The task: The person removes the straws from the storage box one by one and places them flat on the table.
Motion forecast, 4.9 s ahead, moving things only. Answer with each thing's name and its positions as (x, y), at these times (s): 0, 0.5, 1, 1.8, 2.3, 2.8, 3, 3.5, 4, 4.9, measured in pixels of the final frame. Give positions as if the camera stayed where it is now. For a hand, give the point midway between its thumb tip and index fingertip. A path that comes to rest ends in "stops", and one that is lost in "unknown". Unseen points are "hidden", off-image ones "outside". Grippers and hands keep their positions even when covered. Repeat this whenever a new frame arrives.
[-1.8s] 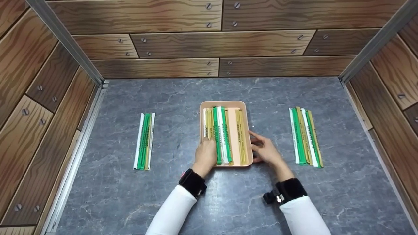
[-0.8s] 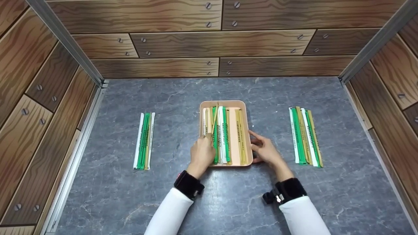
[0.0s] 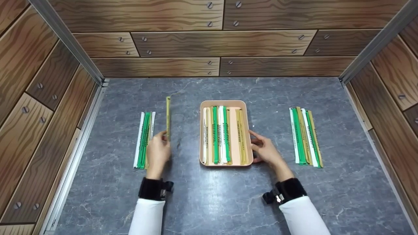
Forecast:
yellow paper-wrapped straw: (168, 127) (159, 136) (154, 139) stops
green paper-wrapped straw: (216, 134) (216, 134) (216, 134) (216, 134) (216, 134) (215, 134) (215, 134) (209, 130) (174, 134) (156, 139)
left hand: (175, 138) (164, 145) (160, 147) (187, 140) (221, 140) (220, 143) (220, 144) (212, 138) (179, 142) (162, 144)

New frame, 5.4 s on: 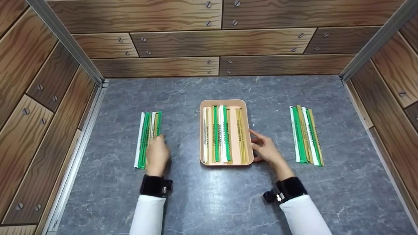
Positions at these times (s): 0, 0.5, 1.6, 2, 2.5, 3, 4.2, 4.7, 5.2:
yellow paper-wrapped straw: (210, 135) (210, 135) (212, 134) (212, 135) (216, 132) (198, 128) (154, 134) (155, 137) (156, 139)
left hand: (173, 142) (213, 142) (220, 147) (220, 147) (224, 141) (211, 138) (164, 139) (162, 142) (161, 143)

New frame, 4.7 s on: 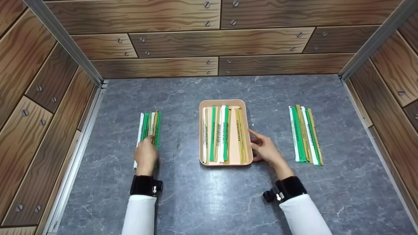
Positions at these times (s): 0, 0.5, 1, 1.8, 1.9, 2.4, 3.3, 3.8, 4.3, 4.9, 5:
yellow paper-wrapped straw: (229, 135) (229, 135) (229, 135) (229, 135) (229, 135) (229, 135) (229, 135) (229, 135) (235, 132) (272, 129) (278, 131)
left hand: (161, 142) (160, 144) (177, 137) (206, 134) stops
right hand: (253, 139) (253, 139) (253, 139) (253, 139) (253, 139) (240, 142) (232, 145) (233, 146) (237, 140) (277, 134) (284, 136)

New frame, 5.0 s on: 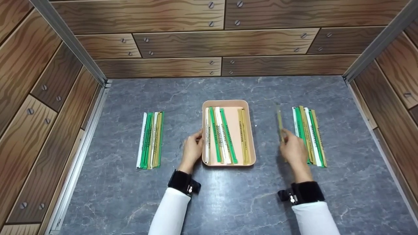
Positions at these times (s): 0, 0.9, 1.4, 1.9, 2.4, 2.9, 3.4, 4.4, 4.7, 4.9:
yellow paper-wrapped straw: (281, 133) (294, 136) stops
green paper-wrapped straw: (229, 136) (229, 136) (229, 136) (229, 136) (229, 136) (230, 137) (232, 136) (284, 128) (298, 132) (299, 134)
right hand: (287, 137) (297, 141) (271, 138) (240, 142) (234, 142) (237, 144) (239, 143) (289, 138) (301, 141) (301, 143)

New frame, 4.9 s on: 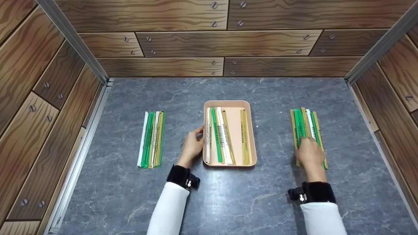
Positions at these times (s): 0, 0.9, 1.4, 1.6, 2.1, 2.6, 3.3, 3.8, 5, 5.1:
white paper-wrapped straw: (224, 135) (224, 135) (224, 135) (224, 135) (229, 135) (230, 137) (261, 128) (298, 131) (300, 136) (300, 136)
right hand: (302, 145) (261, 133) (234, 142) (230, 144) (236, 148) (239, 145) (268, 136) (301, 140) (275, 138) (264, 139)

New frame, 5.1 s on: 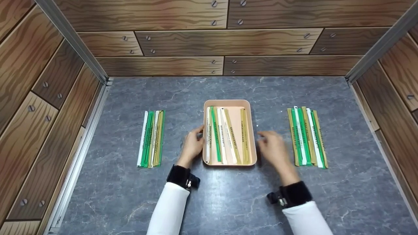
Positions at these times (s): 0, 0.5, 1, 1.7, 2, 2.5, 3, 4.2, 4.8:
yellow paper-wrapped straw: (246, 136) (246, 136) (241, 135) (240, 135) (242, 135) (278, 127) (311, 133) (314, 135) (314, 135)
right hand: (264, 139) (246, 145) (245, 147) (245, 147) (249, 142) (285, 136) (318, 143) (273, 135) (243, 144)

